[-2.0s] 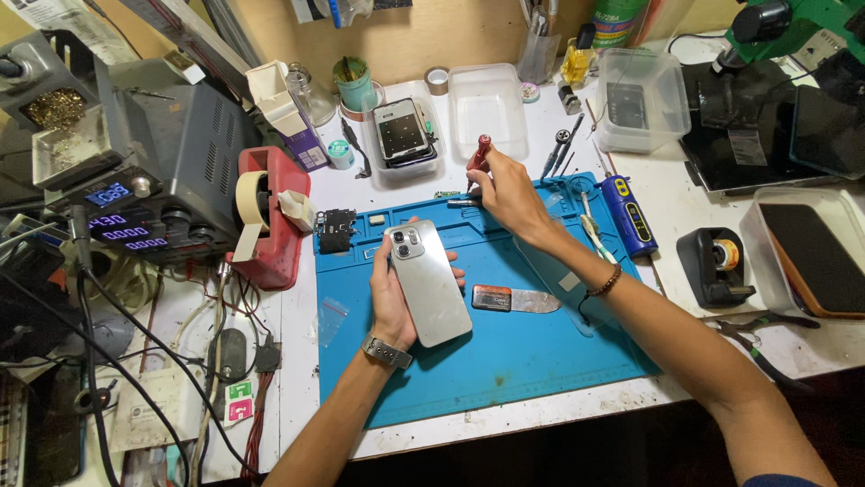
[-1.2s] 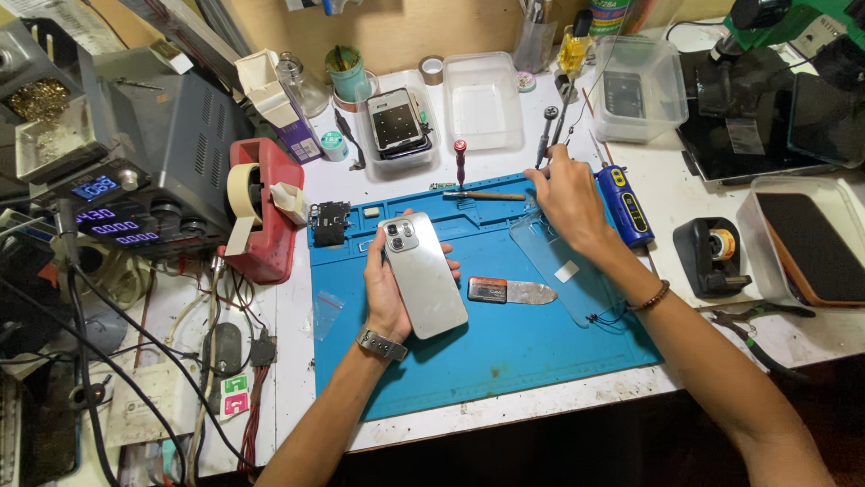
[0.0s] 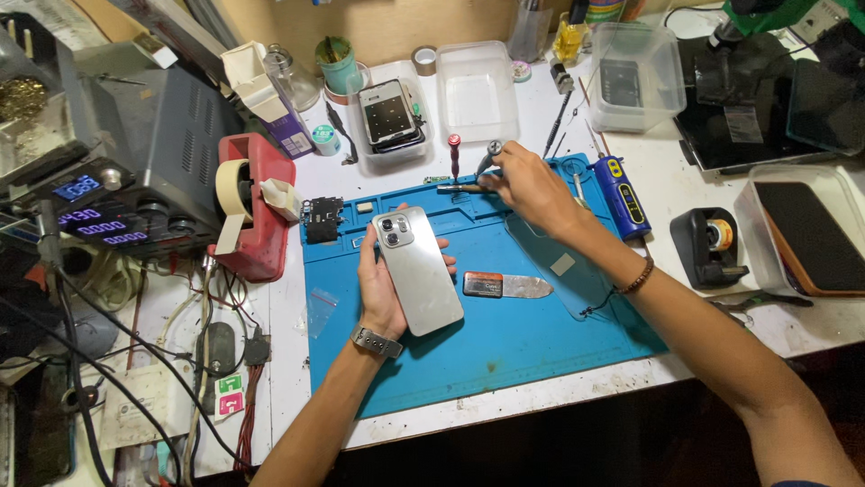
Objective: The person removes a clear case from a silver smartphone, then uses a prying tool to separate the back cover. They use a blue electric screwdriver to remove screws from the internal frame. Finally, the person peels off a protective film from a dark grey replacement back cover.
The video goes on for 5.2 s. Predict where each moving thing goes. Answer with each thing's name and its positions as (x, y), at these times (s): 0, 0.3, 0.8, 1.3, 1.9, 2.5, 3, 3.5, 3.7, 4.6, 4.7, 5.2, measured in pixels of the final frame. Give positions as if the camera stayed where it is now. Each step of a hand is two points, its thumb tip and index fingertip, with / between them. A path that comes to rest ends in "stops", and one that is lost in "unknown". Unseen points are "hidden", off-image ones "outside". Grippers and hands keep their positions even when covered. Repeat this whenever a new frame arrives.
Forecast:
silver smartphone: (418, 271) (418, 271) (420, 282) (417, 273) (433, 286) (441, 295) stops
phone back cover, silver outside and dark grey inside: (419, 273) (420, 274) (423, 285) (419, 279) (435, 293) (443, 301) stops
metal prying blade with orange-black handle: (507, 285) (501, 286) (483, 186) (504, 260) (521, 270) (520, 232) (523, 226) (518, 236) (517, 236) (505, 274) (508, 269) (518, 225)
blue precision screwdriver with silver cap: (488, 160) (475, 143) stops
left hand: (368, 235)/(409, 212) (367, 234)/(408, 210) (365, 237)/(415, 214) (355, 236)/(409, 213) (378, 240)/(434, 222) (389, 244)/(447, 229) (382, 241)/(441, 226) (386, 253)/(455, 232) (388, 256)/(458, 233) (390, 275)/(455, 233) (389, 274)/(455, 233) (376, 260)/(459, 234)
right hand: (493, 184)/(491, 175) (524, 294)/(520, 276) (505, 215)/(497, 213) (500, 269)/(486, 255) (487, 257)/(484, 251) (471, 243)/(478, 230) (474, 239)/(474, 224) (468, 245)/(475, 243) (468, 244)/(476, 244) (463, 255)/(466, 251) (461, 253)/(466, 250) (459, 242)/(465, 244)

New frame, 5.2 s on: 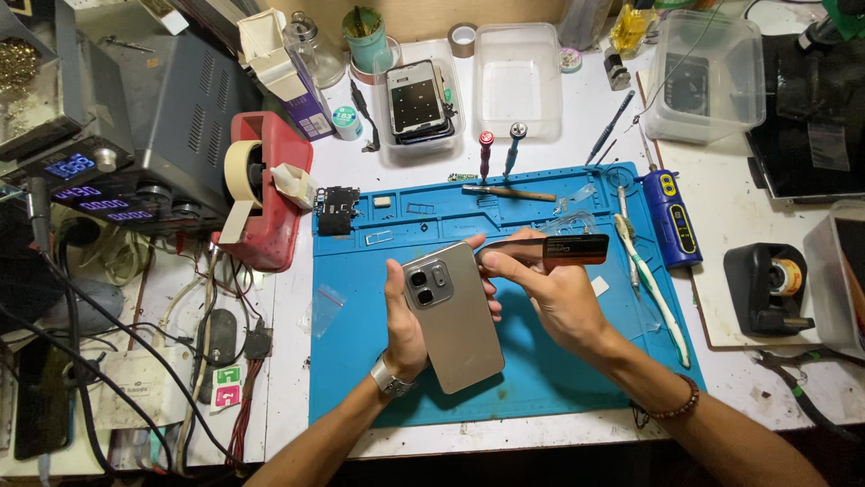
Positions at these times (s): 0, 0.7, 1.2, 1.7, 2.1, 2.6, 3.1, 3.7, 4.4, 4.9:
silver smartphone: (454, 317) (456, 318) (453, 316) (453, 312) (437, 283) (404, 275) (373, 262) (377, 265) (412, 290) (414, 284)
phone back cover, silver outside and dark grey inside: (456, 319) (457, 321) (454, 322) (453, 322) (443, 337) (485, 381) (583, 264) (490, 338) stops
metal prying blade with orange-black handle: (550, 250) (553, 260) (541, 263) (538, 274) (570, 311) (649, 344) (743, 282) (541, 340) (509, 276) (509, 276)
blue electric screwdriver: (670, 218) (670, 218) (670, 218) (670, 218) (670, 218) (670, 218) (670, 218) (670, 218) (658, 206) (710, 219)
left hand: (385, 273)/(481, 249) (399, 268)/(490, 245) (403, 266)/(489, 246) (401, 264)/(493, 249) (381, 241)/(475, 238) (335, 224)/(422, 211) (302, 214)/(389, 198) (305, 221)/(397, 200) (365, 231)/(448, 225) (369, 227)/(446, 224)
right hand: (480, 263)/(487, 266) (479, 272)/(484, 270) (472, 284)/(468, 278) (487, 277)/(477, 288) (493, 312)/(487, 320) (571, 368)/(536, 363) (681, 277)/(654, 267) (533, 370)/(536, 383) (635, 214)/(686, 185) (681, 243)/(709, 231)

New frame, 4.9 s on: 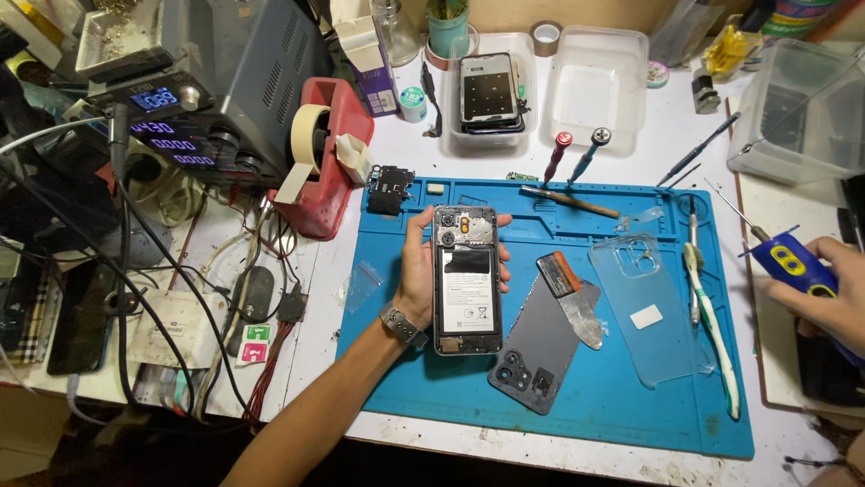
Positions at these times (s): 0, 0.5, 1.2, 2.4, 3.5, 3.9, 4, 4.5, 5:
silver smartphone: (468, 280) (473, 294) (478, 301) (474, 303) (478, 297) (474, 283) (474, 283) (468, 282) (463, 294)
blue electric screwdriver: (797, 269) (552, 320) (560, 314) (547, 330) (683, 271) (771, 300) (763, 297) (782, 299) (782, 299)
left hand: (433, 213)/(511, 224) (454, 222)/(526, 249) (468, 228)/(529, 266) (461, 228)/(523, 261) (463, 223)/(533, 252) (442, 212)/(515, 229) (446, 214)/(510, 226) (473, 237)/(493, 247) (477, 239)/(451, 233)
right hand: (755, 289)/(790, 282) (550, 346)/(544, 321) (542, 340)/(549, 306) (535, 353)/(539, 318) (647, 302)/(671, 260) (730, 276)/(780, 274) (724, 274)/(783, 265) (627, 279)/(656, 260) (572, 313)/(568, 278)

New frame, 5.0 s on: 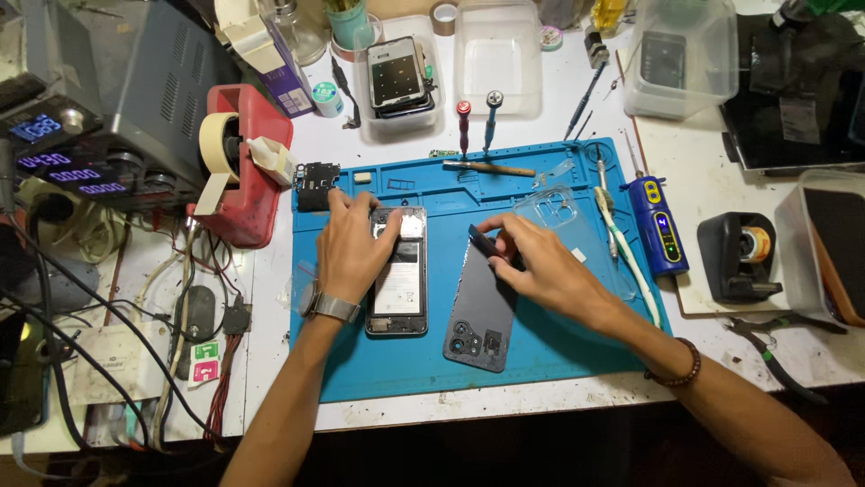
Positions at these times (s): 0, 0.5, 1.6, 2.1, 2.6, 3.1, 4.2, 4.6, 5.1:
silver smartphone: (397, 272) (395, 253) stops
phone back cover, silver outside and dark grey inside: (484, 303) (497, 298) (436, 287) (445, 282) (451, 291) (457, 296) (458, 291) (463, 296) (470, 303)
metal prying blade with orange-black handle: (488, 249) (574, 218) hidden hidden hidden hidden hidden hidden (562, 207)
left hand: (400, 217)/(376, 216) (501, 310)/(484, 233) (473, 247)/(487, 261) (483, 253)/(494, 266) (489, 258)/(500, 266) (493, 264)/(501, 274) (492, 256)/(506, 266) (495, 254)/(508, 266) (495, 258)/(514, 267)
right hand: (496, 267)/(487, 237) (583, 228)/(580, 187) (490, 234)/(481, 234) (493, 238)/(487, 243) (496, 239)/(490, 246) (496, 242)/(493, 253) (494, 243)/(487, 248) (494, 240)/(487, 249) (484, 241)/(486, 252)

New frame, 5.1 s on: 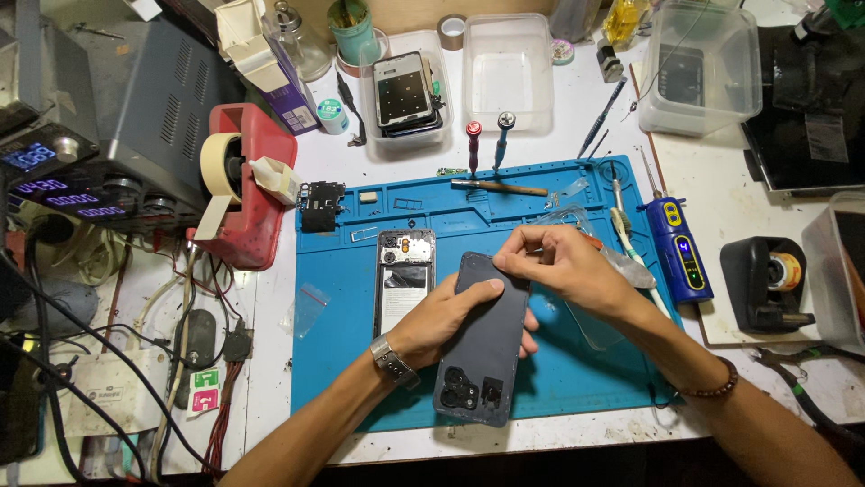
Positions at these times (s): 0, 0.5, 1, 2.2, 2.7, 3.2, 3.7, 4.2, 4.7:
phone back cover, silver outside and dark grey inside: (481, 338) (484, 346) (480, 346) (467, 362) (470, 371) (462, 380) (459, 377) (457, 377) (471, 221)
left hand: (508, 288)/(527, 296) (513, 298)/(535, 314) (512, 300)/(531, 319) (535, 334)/(533, 350) (537, 353)/(527, 371) (538, 374)/(524, 392) (531, 370)/(514, 388) (524, 365)/(514, 396) (407, 211)/(442, 207)
right hand: (495, 267)/(497, 279) (491, 272)/(500, 286) (495, 270)/(491, 282) (492, 288)/(485, 296) (488, 304)/(492, 308) (486, 317)/(499, 324) (488, 308)/(497, 322) (500, 317)/(493, 324) (547, 219)/(545, 212)

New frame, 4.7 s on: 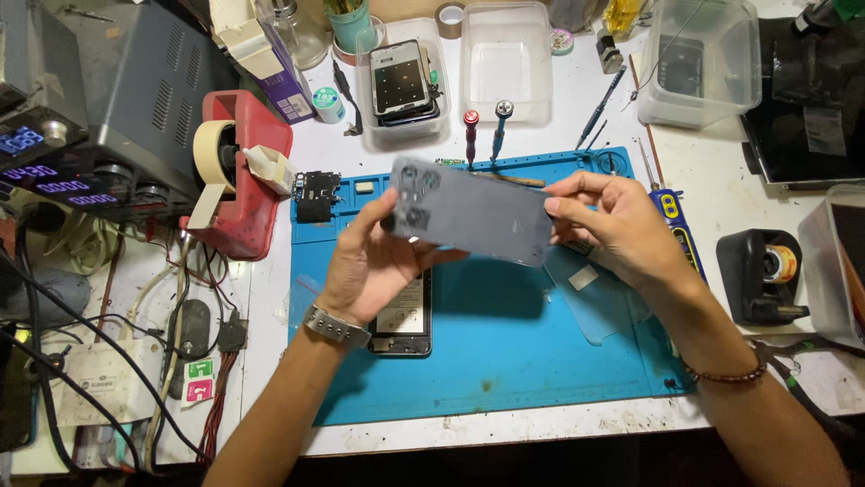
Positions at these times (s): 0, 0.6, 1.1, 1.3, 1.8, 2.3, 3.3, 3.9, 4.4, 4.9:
phone back cover, silver outside and dark grey inside: (469, 212) (451, 222) (452, 246) (454, 249) (455, 255) (461, 260) (469, 267) (469, 270) stops
left hand: (405, 200)/(440, 198) (469, 241)/(472, 249) (468, 246)/(461, 230) (472, 244)/(463, 230) (474, 251)/(465, 235) (479, 260)/(468, 245) (488, 265)/(472, 256) (490, 267)/(474, 257) (498, 274)/(488, 267) (479, 253)/(469, 244)
right hand: (545, 213)/(543, 205) (513, 232)/(507, 248) (506, 251)/(503, 260) (505, 250)/(502, 259) (510, 258)/(508, 268) (506, 258)/(503, 270) (499, 259)/(497, 271) (495, 257)/(496, 272) (505, 234)/(509, 264) (499, 262)/(495, 267)

